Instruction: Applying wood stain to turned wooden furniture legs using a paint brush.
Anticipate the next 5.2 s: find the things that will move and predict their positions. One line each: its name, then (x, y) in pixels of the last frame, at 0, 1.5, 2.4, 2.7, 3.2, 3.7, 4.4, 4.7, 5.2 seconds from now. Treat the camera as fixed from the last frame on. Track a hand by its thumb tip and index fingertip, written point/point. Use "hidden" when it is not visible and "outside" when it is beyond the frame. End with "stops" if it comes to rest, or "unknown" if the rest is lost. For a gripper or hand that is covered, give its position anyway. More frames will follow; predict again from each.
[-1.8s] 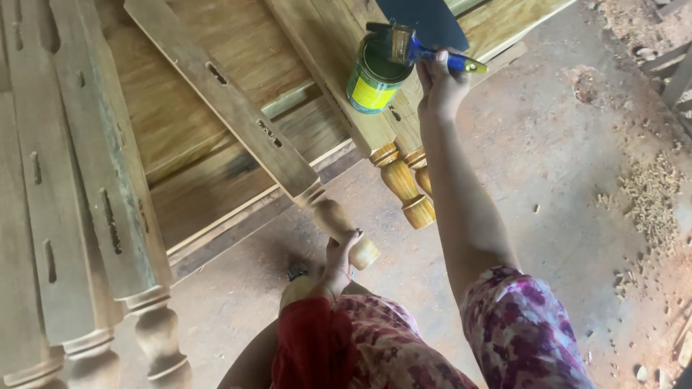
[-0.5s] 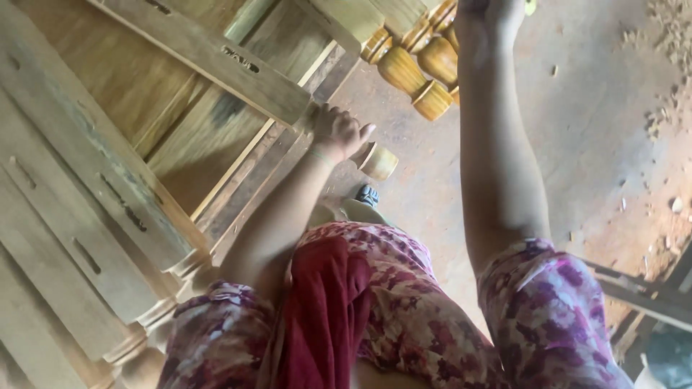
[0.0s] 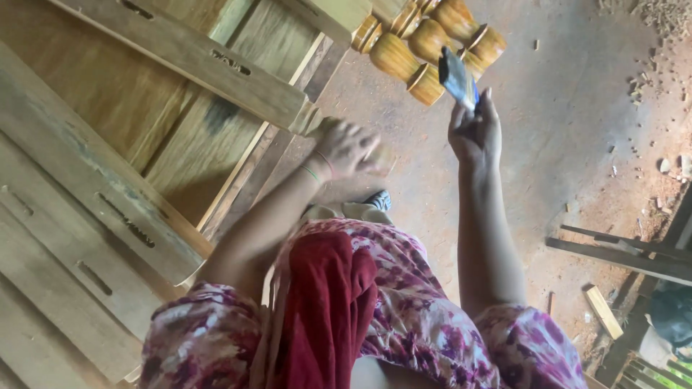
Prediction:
blue-handled paint brush: (461, 84) (379, 131) (369, 140) (379, 105) (347, 165) (389, 78) (341, 146) (310, 202) (327, 182)
turned wooden furniture leg: (222, 64) (214, 76) (212, 84) (215, 80) (226, 80) (230, 78) (233, 81) (228, 81) (226, 83)
left hand: (379, 164)/(373, 140) (279, 99)/(272, 70) (274, 131)/(297, 89) (279, 123)/(299, 89) (280, 129)/(304, 87) (278, 130)/(304, 89) (277, 126)/(296, 91) (282, 114)/(295, 84) (279, 125)/(298, 83)
right hand: (495, 89)/(481, 92) (387, 119)/(399, 121) (370, 138)/(382, 131) (383, 96)/(395, 93) (342, 163)/(354, 154) (392, 63)/(403, 57) (323, 143)/(332, 134) (310, 213)/(300, 206) (317, 188)/(318, 182)

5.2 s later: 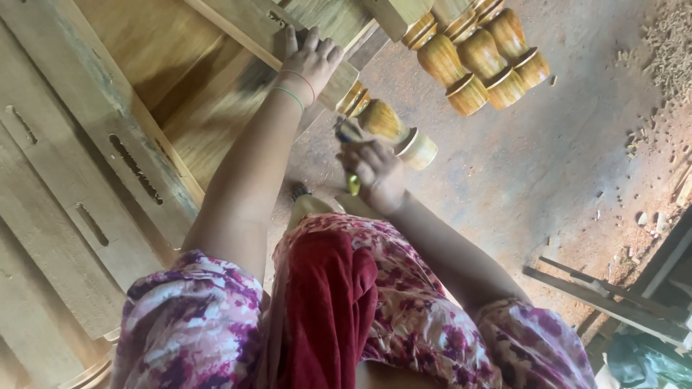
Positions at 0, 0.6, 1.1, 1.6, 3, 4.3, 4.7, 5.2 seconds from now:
blue-handled paint brush: (351, 151) (409, 98) (426, 80) (366, 128) (401, 85) (420, 104) (373, 176) (427, 143)
turned wooden furniture leg: (265, 26) (262, 27) (272, 23) (286, 16) (284, 22) (267, 20) stops
left hand: (306, 86)/(338, 47) (312, 81)/(338, 46) (305, 86)/(340, 57) (305, 82)/(337, 59) (302, 87)/(340, 62) (311, 82)/(343, 41) stops
right hand: (339, 155)/(343, 149) (408, 90)/(420, 88) (439, 65)/(447, 61) (368, 120)/(360, 129) (410, 77)/(426, 67) (427, 95)/(439, 94) (368, 188)/(376, 186) (434, 151)/(452, 152)

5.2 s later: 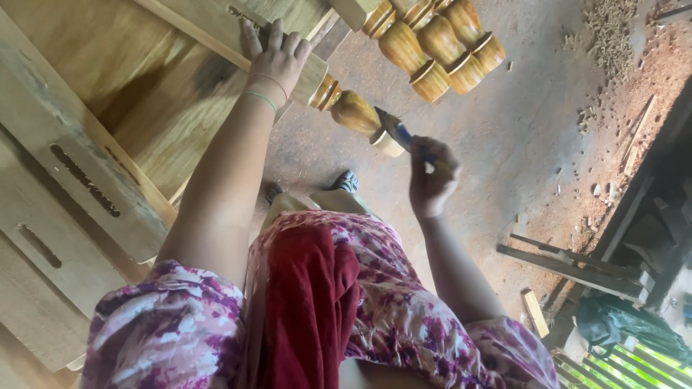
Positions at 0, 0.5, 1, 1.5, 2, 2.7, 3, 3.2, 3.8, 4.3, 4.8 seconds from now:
blue-handled paint brush: (404, 139) (421, 113) (425, 83) (387, 74) (380, 78) (373, 81) (392, 78) (385, 78) (382, 87) (392, 55) (396, 75)
turned wooden furniture leg: (225, 22) (230, 20) (232, 14) (239, 14) (224, 10) (231, 3) (231, 2) (231, 0) (230, 1) (227, 1) (231, 5)
left hand: (278, 91)/(305, 40) (274, 77)/(312, 35) (281, 70)/(303, 47) (280, 103)/(292, 61) (259, 71)/(303, 29) (260, 63)/(298, 42) (263, 69)/(296, 46) (263, 68)/(299, 42) (263, 66)/(297, 43) (266, 78)/(296, 42) (288, 54)/(298, 49)
right hand: (412, 147)/(430, 147) (439, 99)/(455, 91) (438, 62)/(460, 51) (397, 54)/(420, 42) (386, 64)/(400, 58) (395, 65)/(399, 73) (412, 60)/(419, 65) (407, 60)/(414, 66) (403, 69)/(413, 69) (413, 31)/(425, 31) (411, 53)/(421, 58)

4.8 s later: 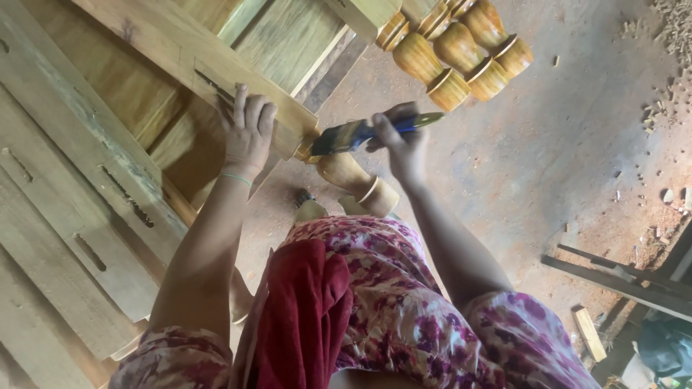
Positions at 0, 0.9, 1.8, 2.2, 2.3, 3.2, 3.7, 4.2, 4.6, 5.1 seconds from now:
blue-handled paint brush: (368, 132) (374, 116) (342, 174) (389, 164) (409, 154) (399, 140) (398, 146) (398, 159) (459, 134) (370, 133)
turned wooden furniture leg: (205, 73) (215, 77) (231, 58) (231, 54) (231, 52) (216, 62) (227, 57) (221, 54) (214, 52) (205, 58)
left hand: (268, 110)/(275, 106) (260, 122)/(270, 110) (279, 118)/(299, 83) (275, 121)/(301, 79) (277, 113)/(300, 77) (263, 109)/(277, 86) (262, 130)/(285, 88) (253, 124)/(284, 89) (260, 123)/(287, 86) (239, 120)/(278, 71)
right hand: (381, 111)/(394, 112) (390, 93)/(396, 95) (331, 193)/(334, 197) (390, 171)/(405, 162) (411, 155)/(424, 150) (409, 132)/(414, 120) (399, 138)/(408, 130) (408, 146)/(413, 140) (482, 127)/(487, 132) (382, 122)/(395, 114)

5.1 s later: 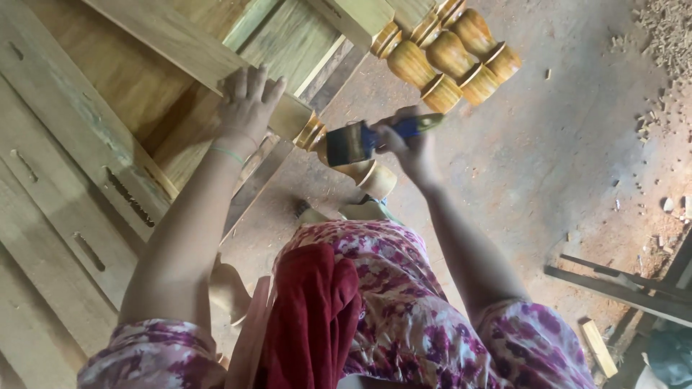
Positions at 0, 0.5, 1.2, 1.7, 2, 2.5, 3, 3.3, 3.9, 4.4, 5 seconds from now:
blue-handled paint brush: (376, 137) (357, 130) (402, 134) (362, 104) (415, 125) (423, 121) (343, 187) (397, 139) (437, 114) (355, 138) (354, 126)
turned wooden furniture leg: (214, 67) (213, 67) (219, 72) (228, 75) (227, 75) (227, 76) (227, 71) (220, 78) (234, 73) (225, 81) (219, 86)
left hand: (247, 127)/(285, 79) (259, 136)/(283, 76) (261, 149)/(283, 77) (262, 130)/(284, 81) (262, 129)/(285, 80) (263, 129)/(286, 79) (265, 125)/(287, 82) (256, 129)/(288, 99) (285, 107)/(286, 101) (271, 125)/(281, 108) (267, 136)/(265, 108)
right hand: (387, 126)/(400, 118) (364, 119)/(371, 114) (409, 112)/(414, 109) (363, 84)/(372, 80) (416, 104)/(426, 100) (423, 115)/(425, 112) (340, 203)/(339, 191) (400, 130)/(402, 129) (445, 102)/(451, 102) (342, 142)/(366, 126) (356, 114)/(369, 115)

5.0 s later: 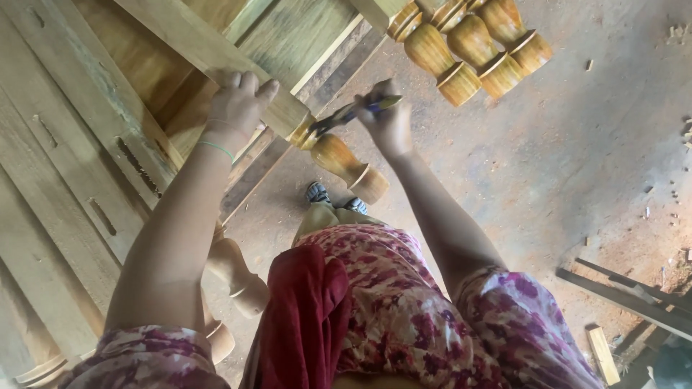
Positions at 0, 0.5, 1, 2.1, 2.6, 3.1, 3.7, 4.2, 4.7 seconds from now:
blue-handled paint brush: (353, 112) (352, 121) (392, 156) (384, 148) (394, 139) (365, 203) (351, 202) (413, 153) (419, 146)
turned wooden furniture leg: (218, 59) (214, 63) (209, 59) (201, 60) (201, 58) (202, 52) (197, 49) (202, 46) (196, 49)
left hand: (265, 116)/(265, 86) (255, 93)/(260, 79) (253, 70)/(241, 74) (250, 65)/(241, 67) (249, 63)/(240, 64) (249, 62)/(239, 58) (244, 59)/(235, 61) (248, 59)/(238, 66) (238, 94)/(241, 66)
right hand: (355, 100)/(369, 102) (358, 109)/(369, 110) (382, 157)/(397, 140) (373, 142)/(385, 144) (394, 131)/(401, 135) (364, 212)/(364, 209) (349, 198)/(347, 201) (412, 151)/(421, 144) (425, 136)/(435, 134)

